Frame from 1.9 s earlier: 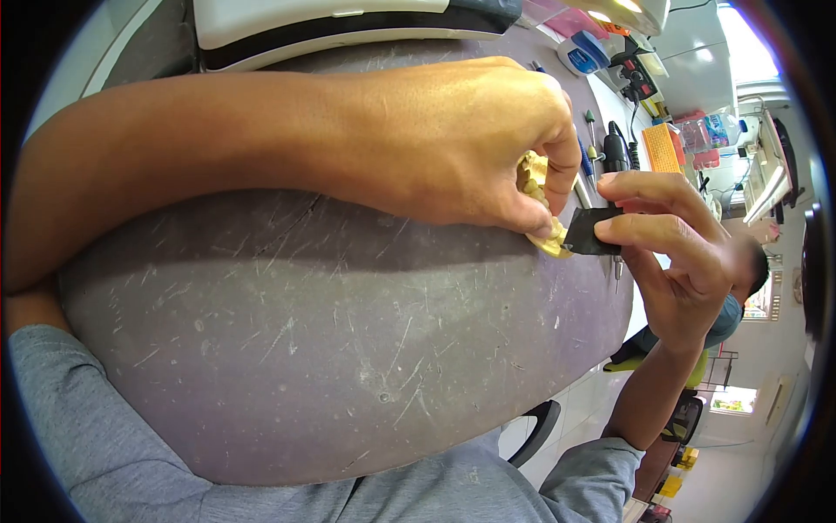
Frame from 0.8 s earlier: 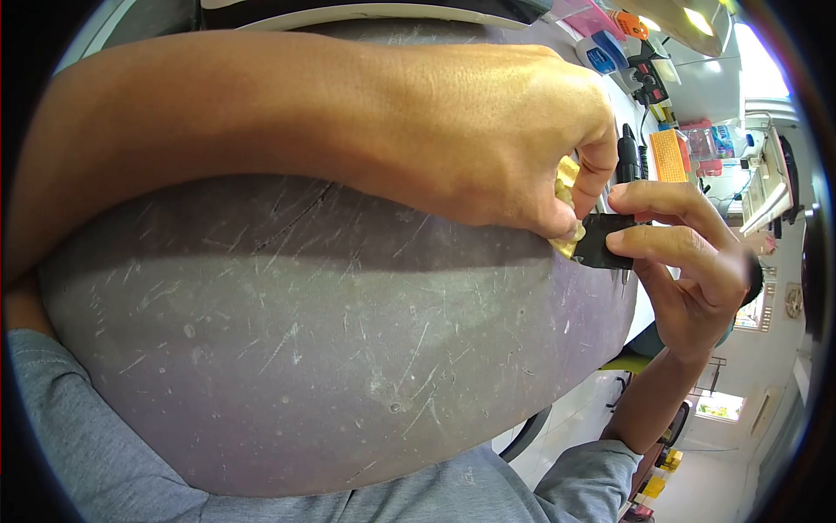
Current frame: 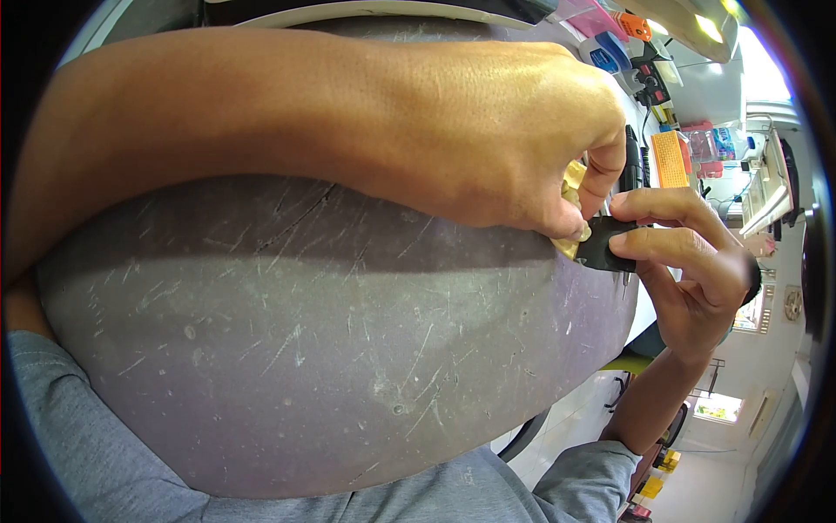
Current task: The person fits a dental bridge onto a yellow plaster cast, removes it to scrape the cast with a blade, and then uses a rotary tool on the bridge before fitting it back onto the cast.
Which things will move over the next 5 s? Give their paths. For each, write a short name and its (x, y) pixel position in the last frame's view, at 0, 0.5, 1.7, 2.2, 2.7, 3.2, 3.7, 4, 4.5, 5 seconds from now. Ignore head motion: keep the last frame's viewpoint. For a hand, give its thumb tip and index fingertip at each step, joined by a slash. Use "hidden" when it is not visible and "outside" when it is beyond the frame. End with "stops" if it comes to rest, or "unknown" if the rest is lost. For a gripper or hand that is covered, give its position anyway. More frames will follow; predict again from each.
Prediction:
yellow plaster dental cast: (571, 203) (568, 204) (564, 239) (564, 239) (585, 227) (566, 207) (585, 257) (576, 267) (570, 256) (573, 257)
black articulating paper: (604, 243) (605, 239) (603, 239) (602, 237) (621, 223) (627, 194) (658, 243) (639, 245) (634, 231) (623, 242)
ivory dental bridge: (583, 231) (579, 231) hidden (580, 230) (574, 220) (567, 210) (579, 219) (586, 224) stops
left hand: (557, 220)/(565, 186) (563, 225)/(561, 194) (558, 236)/(558, 200) (559, 233)/(559, 194) (575, 240)/(570, 191) (551, 240)/(566, 119) (568, 221)/(572, 180) (569, 223)/(563, 192) (579, 223)/(560, 197) (584, 228)/(559, 201)
right hand: (623, 255)/(624, 239) (630, 230)/(673, 150) (621, 236)/(613, 218) (621, 235)/(612, 226) (634, 220)/(625, 213) (635, 192)/(633, 181) (665, 250)/(674, 242) (653, 254)/(658, 239) (653, 239)/(655, 223) (644, 248)/(644, 231)

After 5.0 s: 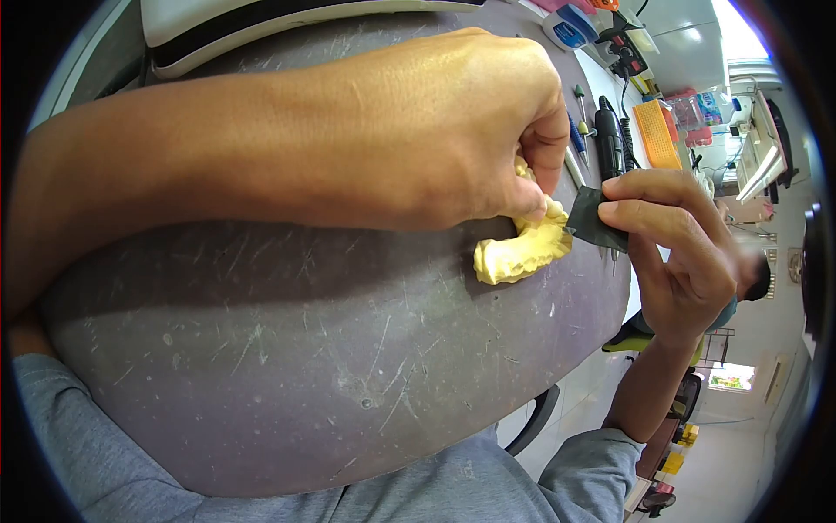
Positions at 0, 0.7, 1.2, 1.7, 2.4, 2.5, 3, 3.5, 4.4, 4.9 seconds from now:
yellow plaster dental cast: (533, 242) (525, 243) (518, 251) (518, 251) (542, 229) (552, 219) (560, 227) (516, 250) (519, 252) (532, 219)
black articulating paper: (594, 220) (587, 222) (578, 224) (579, 214) (592, 200) (598, 191) (604, 197) (579, 207) (584, 152) hidden
ivory dental bridge: (550, 205) (546, 207) (544, 213) (544, 215) (565, 194) (569, 194) (583, 192) (540, 214) (539, 204) (538, 199)
left hand: (541, 209)/(512, 184) (539, 217)/(507, 183) (535, 222)/(502, 186) (528, 211)/(499, 177) (549, 197)/(527, 168) (556, 188)/(537, 163) (558, 189)/(545, 170) (513, 224)/(494, 197) (505, 220)/(501, 187) (546, 186)/(539, 146)
right hand: (620, 223)/(615, 205) (614, 223)/(608, 207) (607, 224)/(597, 208) (604, 207)/(638, 130) (580, 216)/(591, 166) (589, 206)/(596, 163) (613, 199)/(604, 184) (585, 211)/(581, 202) (602, 170)/(596, 151) (596, 196)/(587, 170)

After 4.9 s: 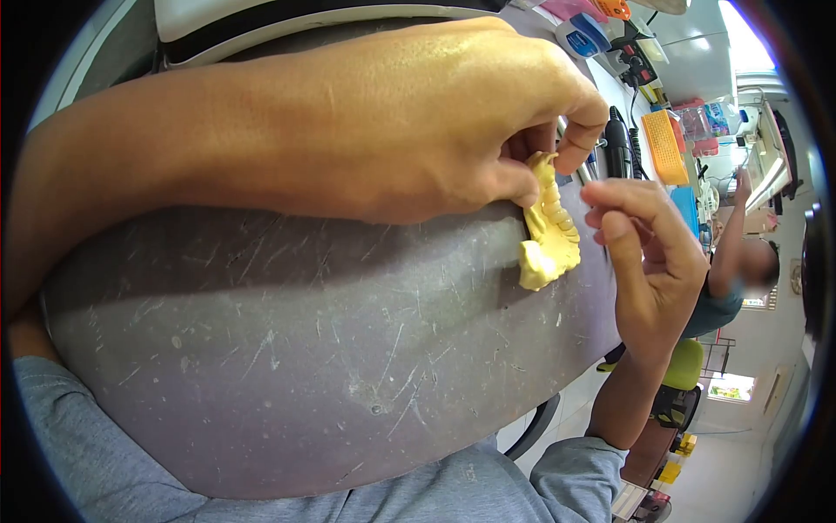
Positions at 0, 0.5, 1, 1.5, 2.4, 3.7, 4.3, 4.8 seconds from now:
yellow plaster dental cast: (550, 229) (569, 207) (559, 234) (573, 210) (565, 231) (570, 217) (549, 242) (547, 238)
ivory dental bridge: (556, 209) (575, 191) hidden hidden hidden (570, 189) (553, 211) (552, 211)
left hand: (565, 197)/(559, 157) (554, 166)/(555, 142) (539, 182)/(541, 140) (591, 155)/(578, 131) (585, 157)/(572, 156) (563, 176)/(566, 153) (544, 197)/(555, 172) (542, 195)/(556, 172)
right hand: (608, 207)/(600, 180) (590, 208)/(582, 184) (564, 206)/(571, 189) (575, 188)/(583, 173) (566, 206)/(572, 188) (569, 197)/(574, 183) (553, 221)/(563, 197) (558, 220)/(566, 198)

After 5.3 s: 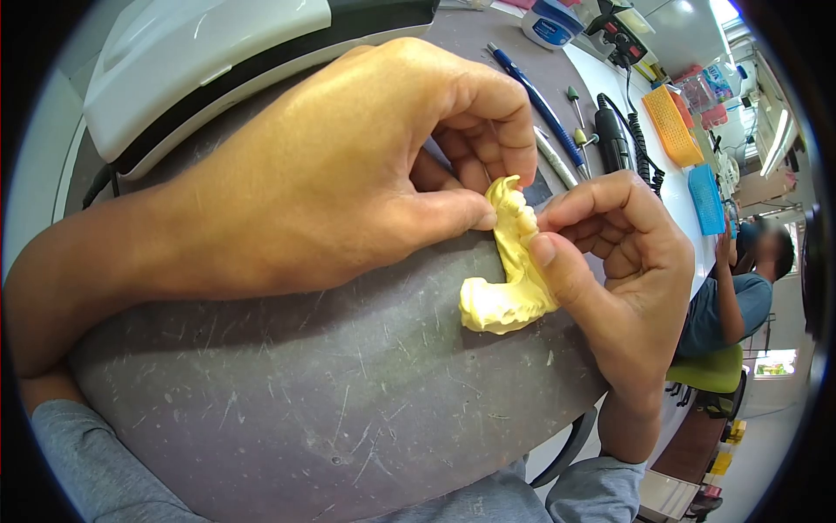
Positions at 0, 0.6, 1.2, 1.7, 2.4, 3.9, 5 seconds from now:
yellow plaster dental cast: (515, 272) (522, 266) (522, 275) (590, 276) (597, 274) (590, 280) (590, 284)
ivory dental bridge: (526, 220) (560, 204) stops
metal scalpel: (556, 163) (556, 163) (717, 311) (683, 327) (574, 455) (578, 395) (587, 392)
left hand: (478, 214)/(500, 187) (474, 206)/(505, 186) (469, 205)/(480, 193) (511, 298)/(541, 213) (525, 318)/(545, 260) (515, 313)/(535, 259) (520, 321)/(535, 271)
right hand: (538, 242)/(554, 214) (611, 184)/(612, 167) (695, 260)/(692, 261) (583, 305)/(646, 266) (542, 477)/(587, 454) (543, 393)/(583, 386) (553, 397)/(594, 384)

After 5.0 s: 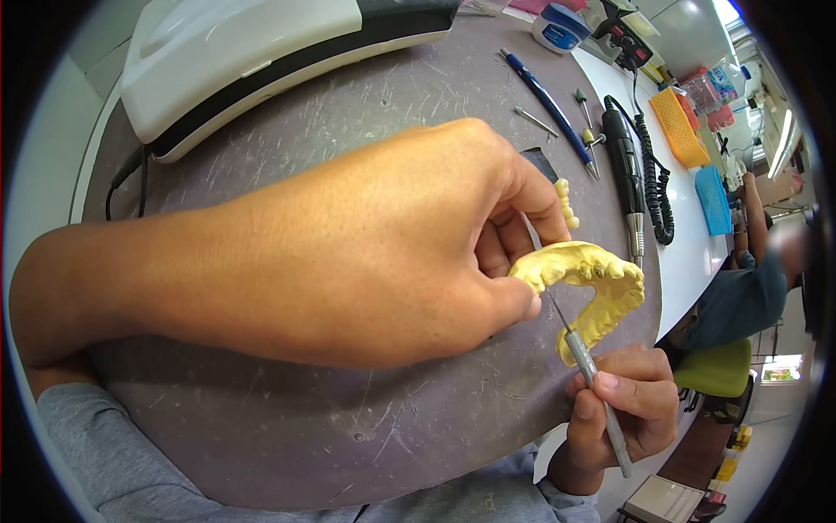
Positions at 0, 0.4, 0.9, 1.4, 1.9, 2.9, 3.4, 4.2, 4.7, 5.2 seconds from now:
yellow plaster dental cast: (594, 277) (590, 281) (596, 273) (601, 266) (598, 266) (595, 266) (596, 265) (602, 307) (557, 306) (568, 289)
metal scalpel: (592, 379) (589, 379) (597, 388) (573, 384) (579, 378) (586, 376) (590, 375) (677, 311) (622, 338) (673, 303)
left hand: (528, 311)/(543, 265) (528, 316)/(541, 272) (532, 303)/(543, 264) (523, 295)/(538, 250) (525, 297)/(543, 253) (527, 300)/(534, 262) (528, 301)/(537, 258) (527, 259)/(585, 245) (483, 211)/(564, 181) (496, 247)/(590, 227)
right hand: (560, 389)/(599, 375) (559, 385)/(594, 369) (555, 396)/(601, 386) (534, 388)/(576, 379) (541, 388)/(580, 367) (553, 380)/(587, 366) (556, 382)/(594, 363) (591, 354)/(639, 271) (565, 354)/(596, 315) (634, 243)/(570, 254)

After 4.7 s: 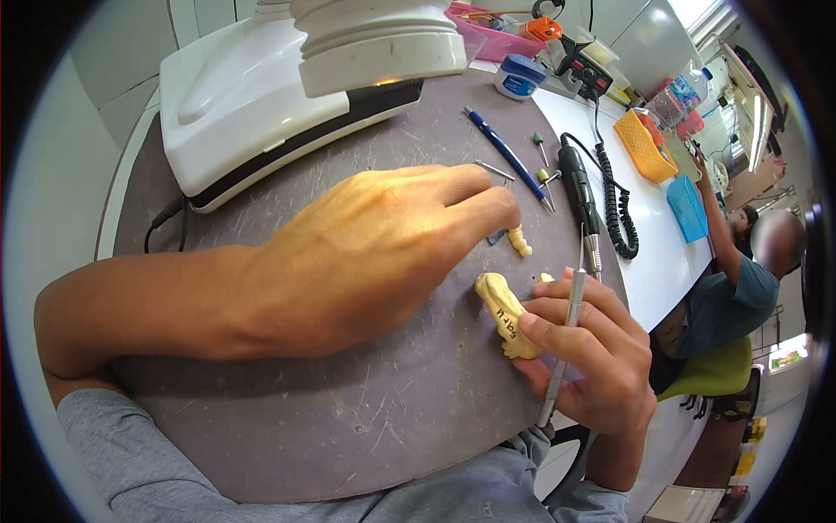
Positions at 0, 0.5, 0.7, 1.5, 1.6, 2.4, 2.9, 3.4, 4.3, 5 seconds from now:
yellow plaster dental cast: (509, 314) (518, 301) (505, 292) (480, 324) (475, 326) (495, 323) (503, 322) stops
metal scalpel: (568, 333) (609, 299) (589, 285) (570, 377) (571, 398) (541, 405) (533, 404) (536, 404) (530, 403) (551, 402)
left hand: (445, 247)/(501, 218) (458, 273)/(523, 249) (463, 301)/(515, 252) (450, 342)/(467, 305) (448, 351)/(468, 309) (457, 368)/(467, 308) (447, 368)/(461, 307) (439, 360)/(463, 306) (436, 354)/(460, 309) (450, 358)/(455, 308)
right hand: (524, 353)/(539, 316) (562, 256)/(522, 274) (545, 239)/(523, 250) (556, 384)/(569, 372) (559, 402)/(573, 389) (508, 395)/(549, 385) (498, 383)/(532, 381) (503, 385)/(539, 383) (495, 382)/(530, 382) (524, 392)/(556, 382)

